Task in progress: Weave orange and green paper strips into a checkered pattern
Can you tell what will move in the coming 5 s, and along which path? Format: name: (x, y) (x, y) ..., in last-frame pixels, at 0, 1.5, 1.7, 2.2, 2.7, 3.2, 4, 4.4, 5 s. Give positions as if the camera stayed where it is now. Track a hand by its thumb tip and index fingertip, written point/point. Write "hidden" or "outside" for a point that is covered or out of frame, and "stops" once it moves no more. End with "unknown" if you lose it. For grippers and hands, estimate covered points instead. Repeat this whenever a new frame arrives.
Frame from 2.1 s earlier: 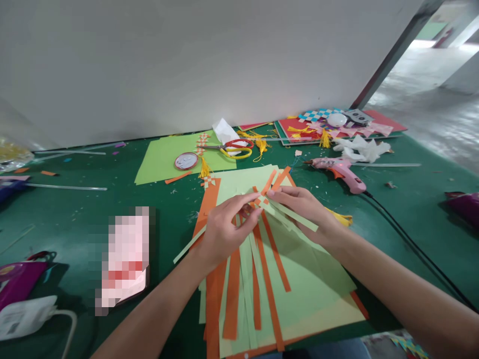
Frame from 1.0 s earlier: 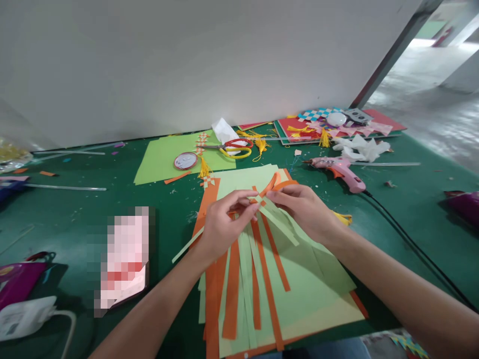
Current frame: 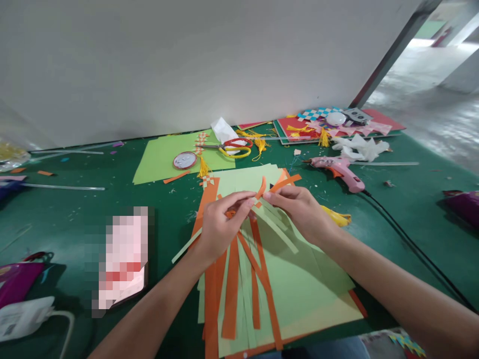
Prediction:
woven orange and green paper piece: (257, 201) (255, 201) (254, 201) (255, 201) (256, 201) (254, 201) (231, 187) (217, 181) (217, 182)
left hand: (253, 201)/(257, 197) (255, 199)/(255, 205) (255, 198)/(253, 204) (257, 200)/(254, 206) (257, 201)/(256, 208) (256, 198)/(256, 206) (235, 183)/(236, 192) (221, 177)/(221, 181) (218, 178)/(217, 180)
right hand: (264, 194)/(279, 209) (256, 207)/(261, 203) (258, 204)/(263, 211) (261, 203)/(268, 213) (263, 200)/(271, 212) (262, 201)/(267, 213) (264, 195)/(265, 182) (246, 214)/(242, 206) (255, 207)/(254, 213)

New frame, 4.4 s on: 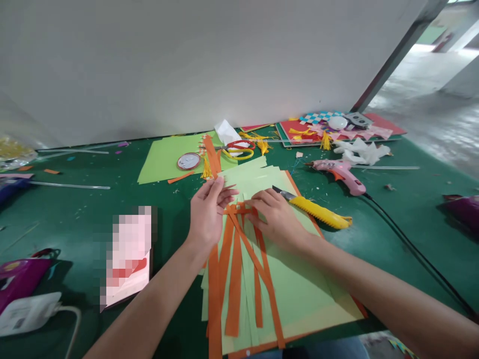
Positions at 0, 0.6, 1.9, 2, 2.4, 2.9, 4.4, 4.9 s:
woven orange and green paper piece: (222, 182) (222, 183) (232, 185) (233, 185) (234, 186) (248, 197) (239, 189) (241, 190)
folded orange paper strip: (241, 210) (245, 211) (262, 203) (266, 197) (272, 195) hidden (264, 195) (266, 187)
left hand: (226, 177)/(225, 182) (222, 178)/(221, 181) (236, 183)/(233, 189) (235, 184)/(232, 188) (237, 184)/(234, 187) (250, 192)/(248, 202) (245, 188)/(238, 187) (248, 190)/(241, 188)
right hand: (249, 214)/(245, 207) (258, 207)/(257, 213) (275, 214)/(275, 218) (279, 210)/(280, 213) (280, 197)/(280, 204) (276, 201)/(269, 202) (273, 199)/(282, 213) (274, 193)/(282, 207)

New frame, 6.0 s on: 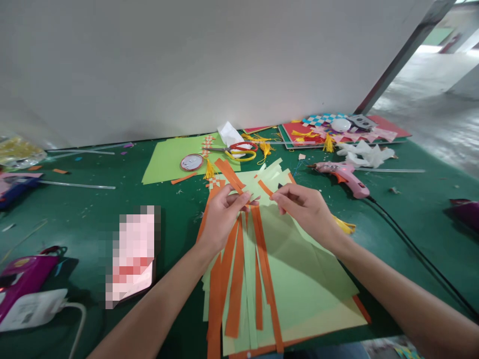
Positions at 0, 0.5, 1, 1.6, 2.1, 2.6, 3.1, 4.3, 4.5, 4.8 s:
woven orange and green paper piece: (245, 192) (250, 196) (254, 199) (245, 195) (252, 198) (252, 198) (252, 197) (246, 192) stops
folded orange paper strip: (268, 190) (266, 196) (266, 204) (260, 202) (264, 202) (263, 202) (263, 201) (278, 178) stops
left hand: (253, 193)/(245, 197) (256, 196)/(248, 204) (260, 199)/(258, 202) (247, 189)/(243, 197) (257, 196)/(253, 204) (258, 197)/(255, 203) (257, 196)/(252, 204) (250, 192)/(245, 202) stops
right hand: (274, 195)/(277, 207) (269, 201)/(269, 211) (266, 200)/(273, 219) (260, 216)/(263, 220) (259, 215)/(269, 226) (260, 216)/(263, 221) (265, 208)/(271, 220) (293, 186)/(294, 195) (296, 184)/(298, 194) (296, 184)/(299, 194)

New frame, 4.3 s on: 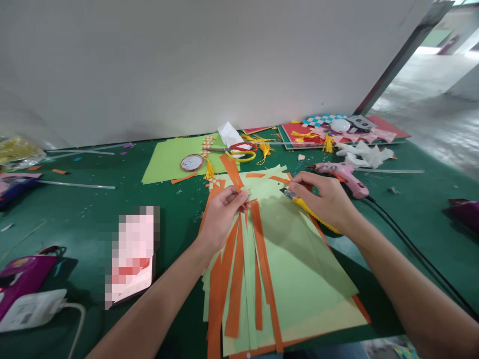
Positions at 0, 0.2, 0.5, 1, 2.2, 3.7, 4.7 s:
right hand: (293, 186)/(294, 195) (295, 184)/(297, 194) (296, 184)/(299, 194) (298, 185)/(300, 195) (294, 185)/(295, 194) (283, 189)/(279, 190) (286, 191)/(275, 194)

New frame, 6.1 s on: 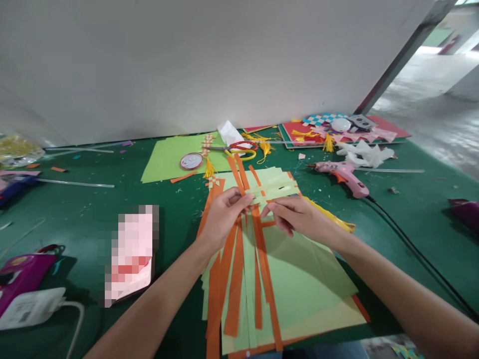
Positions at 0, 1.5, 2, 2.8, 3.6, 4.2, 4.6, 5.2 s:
woven orange and green paper piece: (253, 197) (254, 201) (256, 201) (254, 203) (256, 203) (257, 205) (265, 204) (266, 201)
folded orange paper strip: (263, 193) (261, 205) hidden hidden hidden hidden hidden hidden
left hand: (255, 195)/(251, 203) (258, 197)/(253, 202) (259, 199)/(257, 203) (261, 202)/(253, 207) (262, 202)/(256, 209) (263, 202)/(261, 204) (263, 200)/(249, 176) (266, 204)/(269, 209)
right hand: (268, 205)/(266, 222) (261, 211)/(259, 228) (260, 212)/(259, 228) (262, 209)/(264, 228) (263, 210)/(270, 228) (263, 210)/(270, 226) (263, 208)/(269, 221) (265, 199)/(265, 222)

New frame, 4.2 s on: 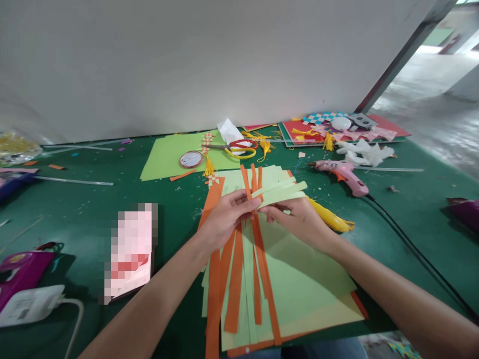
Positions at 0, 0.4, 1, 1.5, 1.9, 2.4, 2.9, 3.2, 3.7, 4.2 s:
woven orange and green paper piece: (257, 202) (264, 202) (266, 199) (249, 194) (251, 195) (253, 196) (255, 197) (256, 198) (258, 200) (260, 202)
left hand: (263, 200)/(260, 202) (262, 198)/(249, 174) (266, 202)/(268, 207) (245, 185)/(246, 187) (246, 186)/(248, 188) (249, 189)/(250, 190) (255, 192)/(254, 196) (256, 193)/(256, 197) (259, 194)/(259, 201) (258, 195)/(262, 203)
right hand: (262, 208)/(270, 224) (263, 205)/(268, 219) (265, 196)/(265, 220) (260, 210)/(258, 227) (264, 198)/(276, 211) (267, 200)/(278, 208) (271, 194)/(283, 206) stops

